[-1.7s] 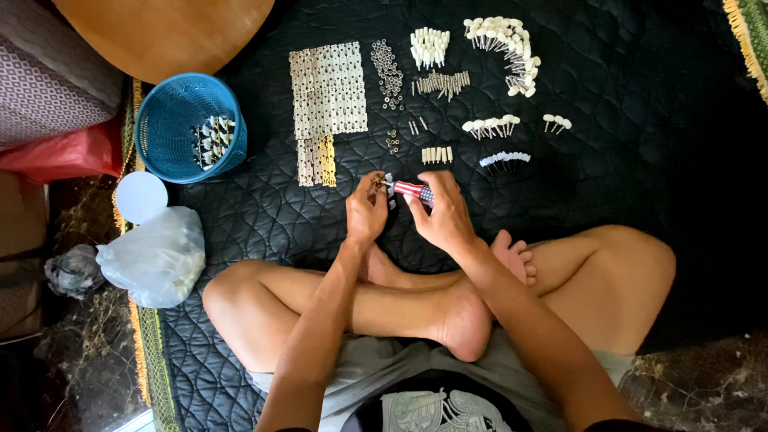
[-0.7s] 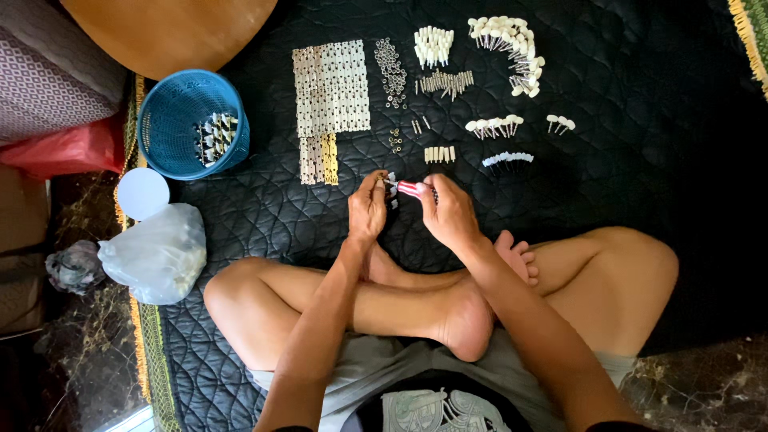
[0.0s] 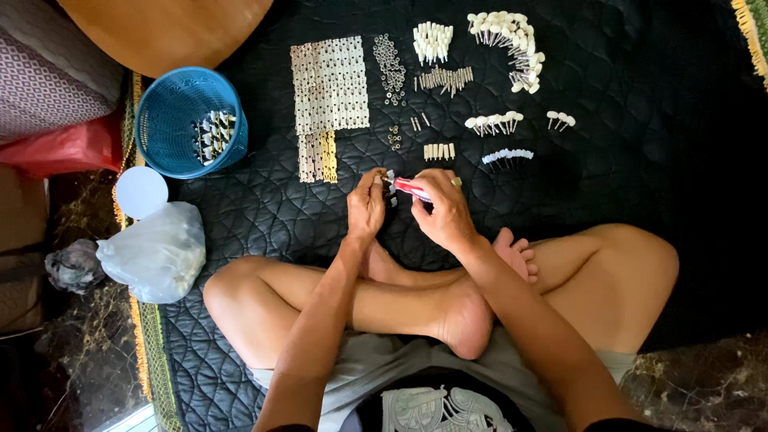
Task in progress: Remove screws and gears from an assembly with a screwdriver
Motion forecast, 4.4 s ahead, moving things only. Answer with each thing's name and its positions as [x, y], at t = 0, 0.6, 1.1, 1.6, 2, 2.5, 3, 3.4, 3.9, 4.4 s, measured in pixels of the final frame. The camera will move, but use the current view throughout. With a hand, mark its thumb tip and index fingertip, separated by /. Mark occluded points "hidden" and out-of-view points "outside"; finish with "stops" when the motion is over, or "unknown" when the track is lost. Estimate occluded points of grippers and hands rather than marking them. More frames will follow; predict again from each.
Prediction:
right hand: [411, 197]/[409, 186] [415, 192]/[419, 179] [417, 187]/[424, 177] [420, 186]/[423, 180] [415, 190]/[419, 180] [422, 185]/[420, 182] [421, 190]/[422, 187] [413, 190]/[424, 177] [413, 192]/[423, 183] [412, 199]/[416, 184]

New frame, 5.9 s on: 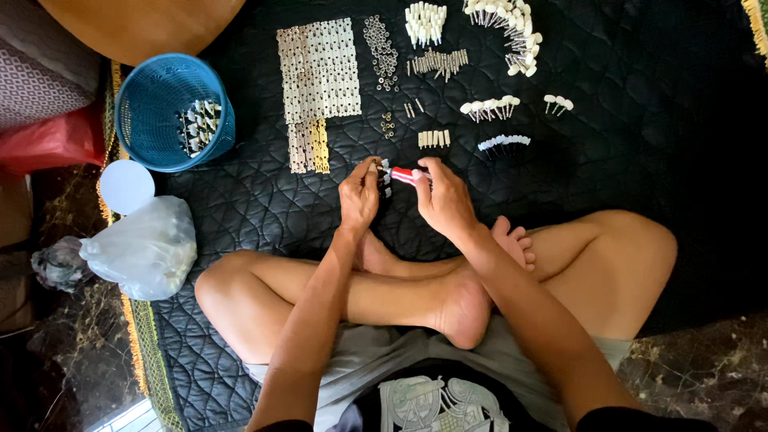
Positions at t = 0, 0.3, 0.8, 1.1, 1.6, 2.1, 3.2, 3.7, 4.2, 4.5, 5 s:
right hand: [417, 173]/[417, 163] [405, 185]/[402, 170] [409, 184]/[411, 169] [410, 184]/[413, 174] [410, 187]/[406, 175] [409, 186]/[408, 174] [410, 188]/[408, 173] [408, 190]/[405, 174] [407, 192]/[406, 173] [404, 192]/[408, 176] [407, 186]/[400, 171]

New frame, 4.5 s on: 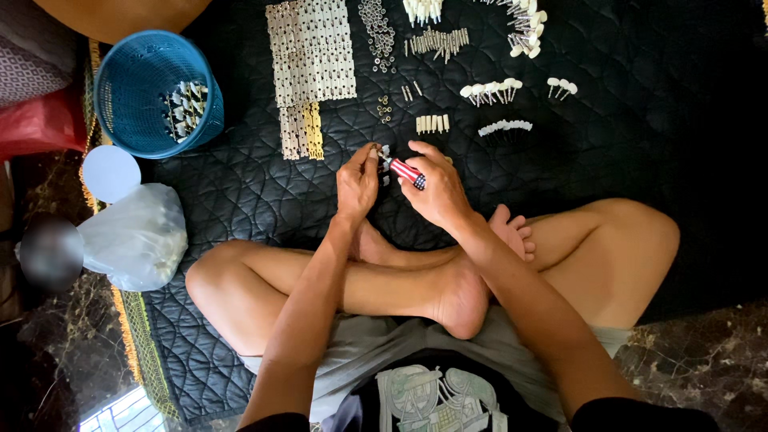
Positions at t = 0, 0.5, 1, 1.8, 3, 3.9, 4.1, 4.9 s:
stars-and-stripes screwdriver: [406, 172] [410, 167] [406, 169] [407, 183] [420, 219] stops
gold guitar tuner assembly: [380, 164] [380, 165] [378, 165] [362, 162] [402, 203] [397, 209] [395, 208] [386, 211]
tuning key with bluish-white knob: [385, 149] [386, 149] [384, 150] [359, 140] hidden [407, 184] [404, 187] [396, 189]
left hand: [374, 151]/[379, 144] [374, 152]/[381, 145] [371, 151]/[378, 145] [343, 143]/[353, 139] [402, 173]/[410, 167] [396, 193]/[405, 177] [393, 198]/[404, 183] [383, 201]/[399, 190]
right hand: [402, 179]/[406, 163] [406, 173]/[398, 158] [402, 175]/[400, 162] [412, 190]/[412, 182] [404, 176]/[399, 170] [392, 152]/[390, 150] [369, 123]/[364, 123] [376, 133]/[370, 130]

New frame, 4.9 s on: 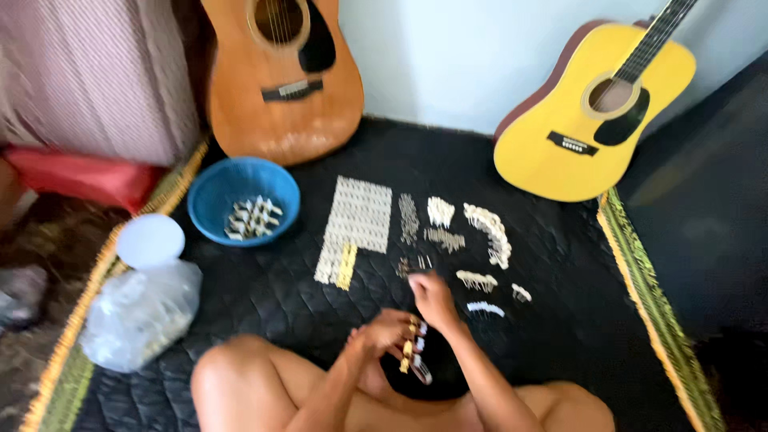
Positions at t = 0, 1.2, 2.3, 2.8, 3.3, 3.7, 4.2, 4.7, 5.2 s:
stars-and-stripes screwdriver: [421, 371] [421, 371] [421, 371] [421, 371] [421, 371] [421, 371] [421, 371] [421, 371] [410, 357]
gold guitar tuner assembly: [409, 346] [413, 352] [408, 308] [405, 307] [410, 322] [412, 324] [411, 318] [420, 315] [406, 309]
tuning key with bluish-white knob: [422, 329] [422, 336] [411, 293] [409, 294] [418, 308] [460, 292] [491, 306] [485, 305] [502, 311]
left hand: [410, 335]/[423, 331] [419, 345]/[432, 332] [415, 308]/[413, 289] [414, 309]/[406, 292] [421, 320]/[416, 309] [421, 323]/[418, 316] [417, 311]/[415, 311] [426, 314]/[424, 307] [411, 320]/[411, 301]
right hand: [414, 283]/[408, 280] [420, 336]/[414, 328] [427, 283]/[424, 279] [425, 281]/[426, 277] [421, 305]/[419, 302] [466, 294]/[462, 287] [494, 306]/[492, 301] [491, 305]/[486, 299] [424, 354]/[428, 349]

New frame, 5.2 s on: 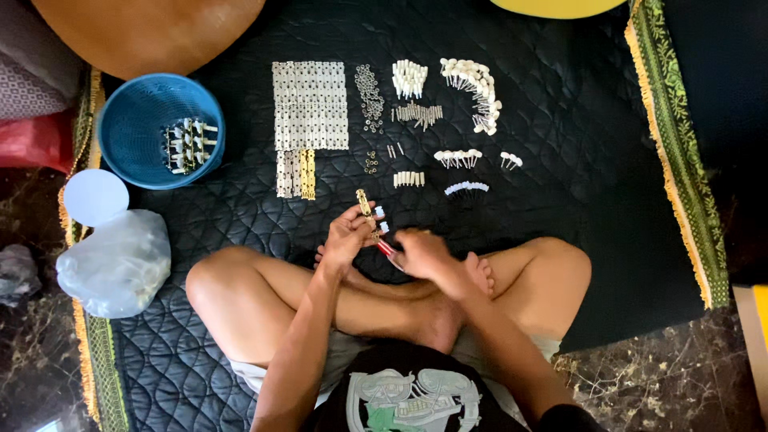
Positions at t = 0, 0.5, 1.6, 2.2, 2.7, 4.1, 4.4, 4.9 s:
stars-and-stripes screwdriver: [389, 251] [416, 224] [387, 240] [383, 241] [378, 236] [381, 222] stops
gold guitar tuner assembly: [368, 215] [353, 205] stops
left hand: [374, 226]/[374, 204] [361, 212]/[357, 193] [355, 218]/[358, 201] [355, 215]/[354, 202] [353, 213]/[351, 200] [359, 217]/[357, 199] stops
right hand: [393, 256]/[399, 248] [403, 234]/[405, 219] [377, 237]/[371, 233] [371, 237]/[365, 240] [361, 242]/[354, 227] [373, 225]/[376, 218] [370, 224]/[380, 217] [368, 232]/[369, 215]

